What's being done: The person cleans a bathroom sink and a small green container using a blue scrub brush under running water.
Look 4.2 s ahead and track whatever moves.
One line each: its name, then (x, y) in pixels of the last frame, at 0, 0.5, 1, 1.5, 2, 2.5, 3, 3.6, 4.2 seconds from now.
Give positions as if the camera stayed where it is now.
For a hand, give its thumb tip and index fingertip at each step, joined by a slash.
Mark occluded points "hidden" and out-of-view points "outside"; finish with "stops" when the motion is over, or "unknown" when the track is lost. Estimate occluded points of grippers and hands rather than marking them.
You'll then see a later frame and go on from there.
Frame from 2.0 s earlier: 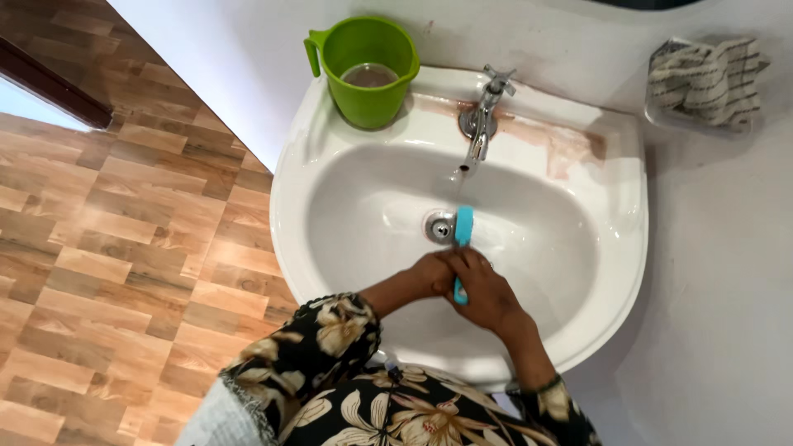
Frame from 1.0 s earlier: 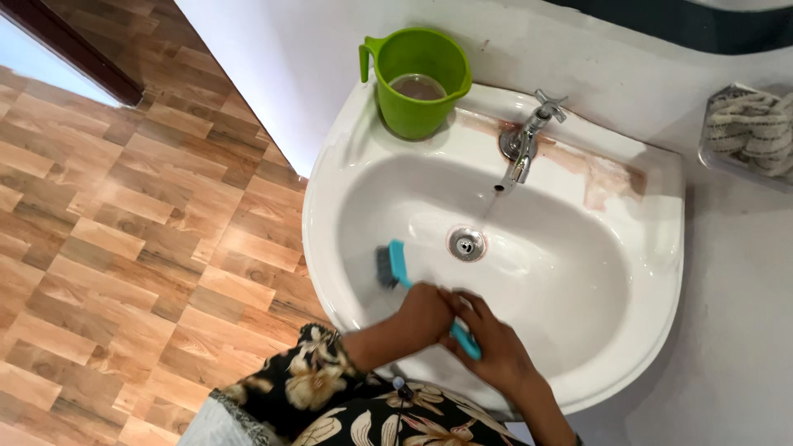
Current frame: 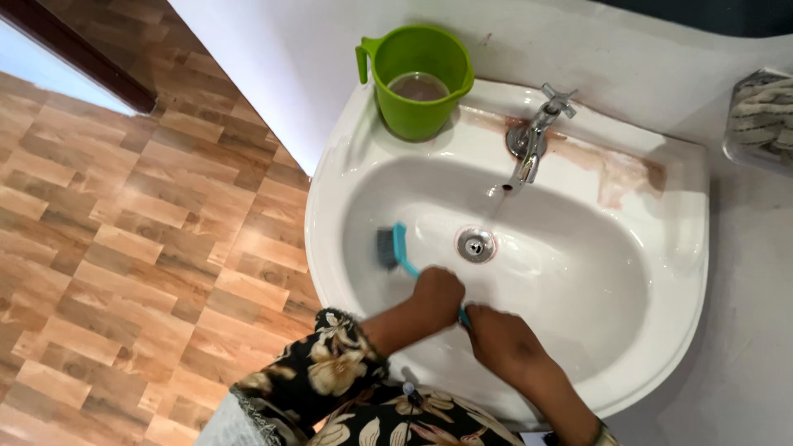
blue scrub brush: (426, 281) (429, 296) (431, 309) (444, 312) (463, 288) (455, 259) (465, 274) (511, 323) (502, 309)
left hand: (449, 310)/(446, 303) (450, 325)/(444, 319) (451, 339)/(444, 334) (469, 348)/(459, 339) (486, 320)/(486, 313) (468, 298)/(469, 285) (483, 309)/(477, 300) (493, 357)/(508, 340) (470, 345)/(496, 323)
right hand: (473, 326)/(474, 324) (482, 348)/(476, 340) (485, 358)/(475, 347) (497, 354)/(488, 347) (477, 335)/(476, 330) (465, 304)/(462, 303) (487, 322)/(488, 316) (467, 360)/(478, 320) (478, 369)/(472, 309)

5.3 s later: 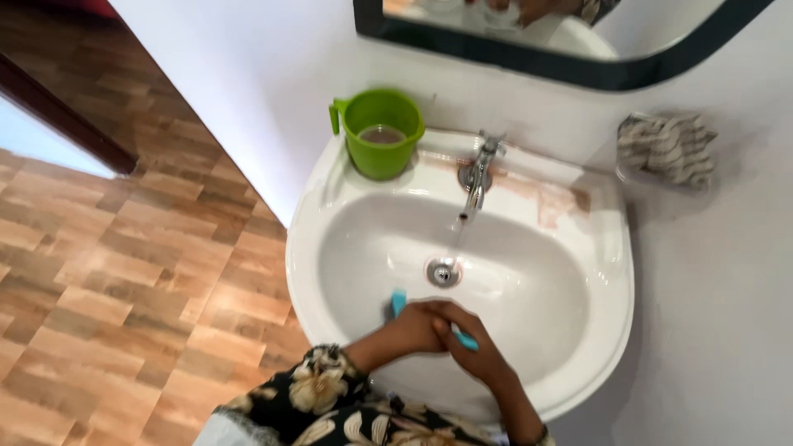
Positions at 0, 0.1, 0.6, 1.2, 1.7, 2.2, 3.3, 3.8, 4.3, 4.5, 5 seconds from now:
blue scrub brush: (431, 320) (435, 333) (428, 325) (443, 338) (420, 317) (430, 329) (422, 314) (430, 348) (428, 342) (427, 325) (433, 345)
left hand: (453, 341)/(449, 332) (446, 352)/(440, 348) (442, 352)/(436, 345) (445, 357)/(444, 349) (435, 342)/(428, 335) (442, 356)/(444, 342) (441, 342)/(438, 336) (439, 365)/(441, 361) (437, 362)/(437, 354) (437, 353)/(435, 343) (439, 362)/(435, 354)
right hand: (435, 324)/(420, 309) (437, 333)/(421, 317) (412, 339)/(405, 321) (427, 339)/(421, 316) (409, 332)/(406, 309) (427, 344)/(420, 320) (421, 338)/(416, 310) (426, 353)/(422, 326) (414, 345)/(413, 323) (417, 331)/(415, 310) (423, 351)/(418, 320)

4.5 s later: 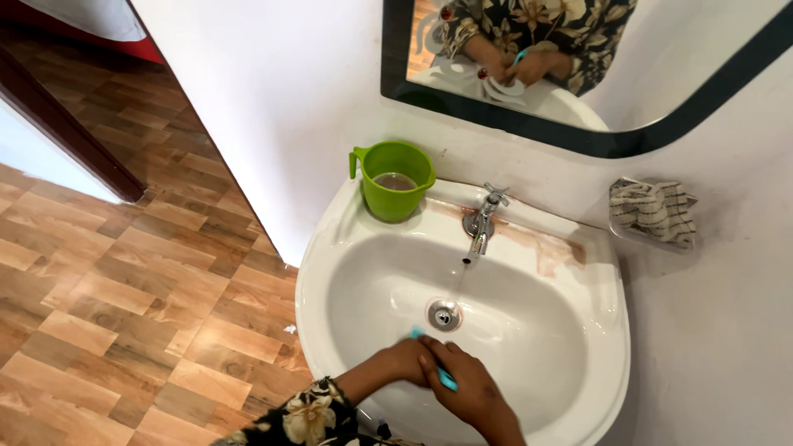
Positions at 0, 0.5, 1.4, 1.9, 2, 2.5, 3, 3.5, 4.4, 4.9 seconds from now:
blue scrub brush: (431, 358) (437, 378) (435, 357) (426, 327) (429, 343) (427, 348) (404, 329) (416, 322) (398, 321) (428, 327)
left hand: (439, 388)/(437, 378) (441, 398)/(437, 390) (437, 384)/(434, 367) (435, 367)/(434, 348) (434, 375)/(437, 357) (433, 373)/(430, 360) (434, 350)/(425, 352) (411, 322)/(421, 301) (399, 283)/(394, 270) (401, 277)/(393, 272)
right hand: (423, 362)/(421, 342) (429, 383)/(425, 352) (419, 367)/(422, 334) (410, 356)/(417, 321) (412, 364)/(419, 330) (416, 371)/(423, 332) (447, 371)/(440, 356) (430, 359)/(432, 341) (400, 366)/(422, 336) (430, 361)/(433, 339)

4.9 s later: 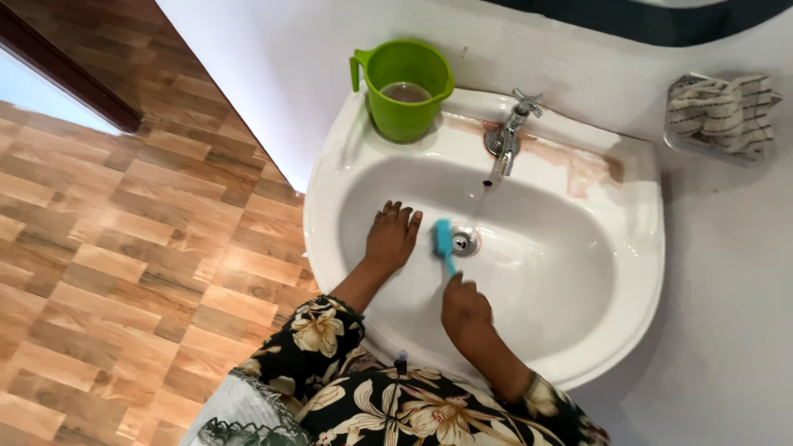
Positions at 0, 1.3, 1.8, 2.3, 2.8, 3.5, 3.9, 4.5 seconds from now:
blue scrub brush: (450, 264) (422, 288) (465, 240) (436, 260) (482, 240) (506, 232) (514, 228) (515, 227)
right hand: (454, 297)/(455, 276) (458, 315)/(452, 291) (468, 283)/(470, 256) (456, 292)/(451, 265) (517, 267)/(499, 240) (544, 269)/(525, 243) (551, 270)/(539, 244) (549, 270)/(538, 243)

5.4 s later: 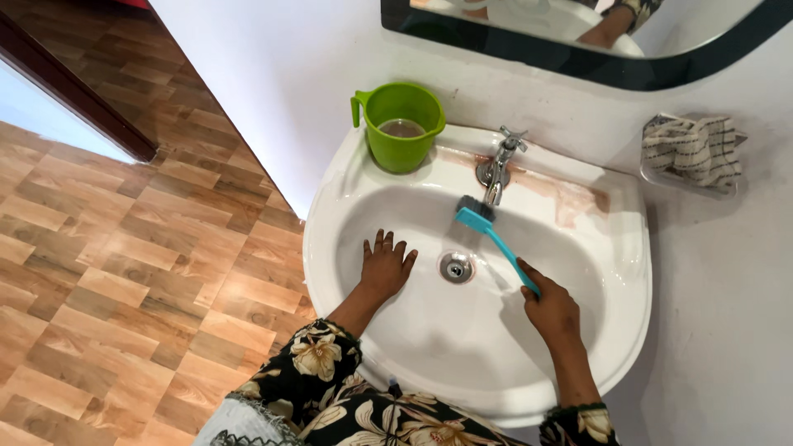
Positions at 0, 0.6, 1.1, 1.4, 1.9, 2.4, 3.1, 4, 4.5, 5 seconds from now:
blue scrub brush: (498, 243) (479, 246) (471, 244) (471, 245) (475, 240) (490, 260) (500, 262) (503, 331) (424, 303) (437, 279)
left hand: (414, 254)/(401, 244) (411, 242)/(397, 219) (411, 245)/(396, 225) (413, 243)/(399, 225) (412, 247)/(395, 227) (412, 253)/(397, 234) (402, 250)/(400, 225) (405, 257)/(405, 231) (404, 247)/(400, 225) (404, 241)/(402, 222)
right hand: (526, 288)/(522, 259) (512, 293)/(499, 262) (502, 293)/(489, 265) (503, 292)/(491, 264) (512, 288)/(497, 261) (525, 292)/(509, 270) (529, 309)/(517, 280) (500, 340)/(506, 332) (431, 321)/(439, 318) (439, 308)/(446, 309)

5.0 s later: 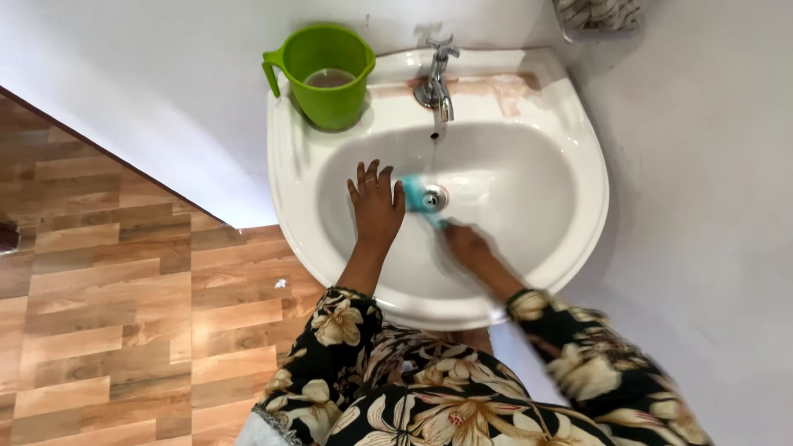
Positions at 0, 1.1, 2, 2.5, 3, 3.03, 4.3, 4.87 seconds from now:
blue scrub brush: (430, 213) (392, 235) (470, 213) (436, 178) (472, 150) (476, 152) (468, 163) (469, 147)
left hand: (399, 186)/(389, 169) (389, 178)/(379, 163) (383, 180)/(376, 169) (401, 193)/(395, 177) (384, 190)/(380, 178) (385, 189)/(380, 177) (394, 191)/(391, 179) (392, 192)/(388, 179)
right hand: (443, 237)/(448, 236) (412, 246)/(412, 239) (495, 227)/(492, 219) (484, 201)/(465, 181) (515, 183)/(496, 170) (517, 187)/(498, 174) (510, 194)/(492, 178) (509, 191)/(492, 174)

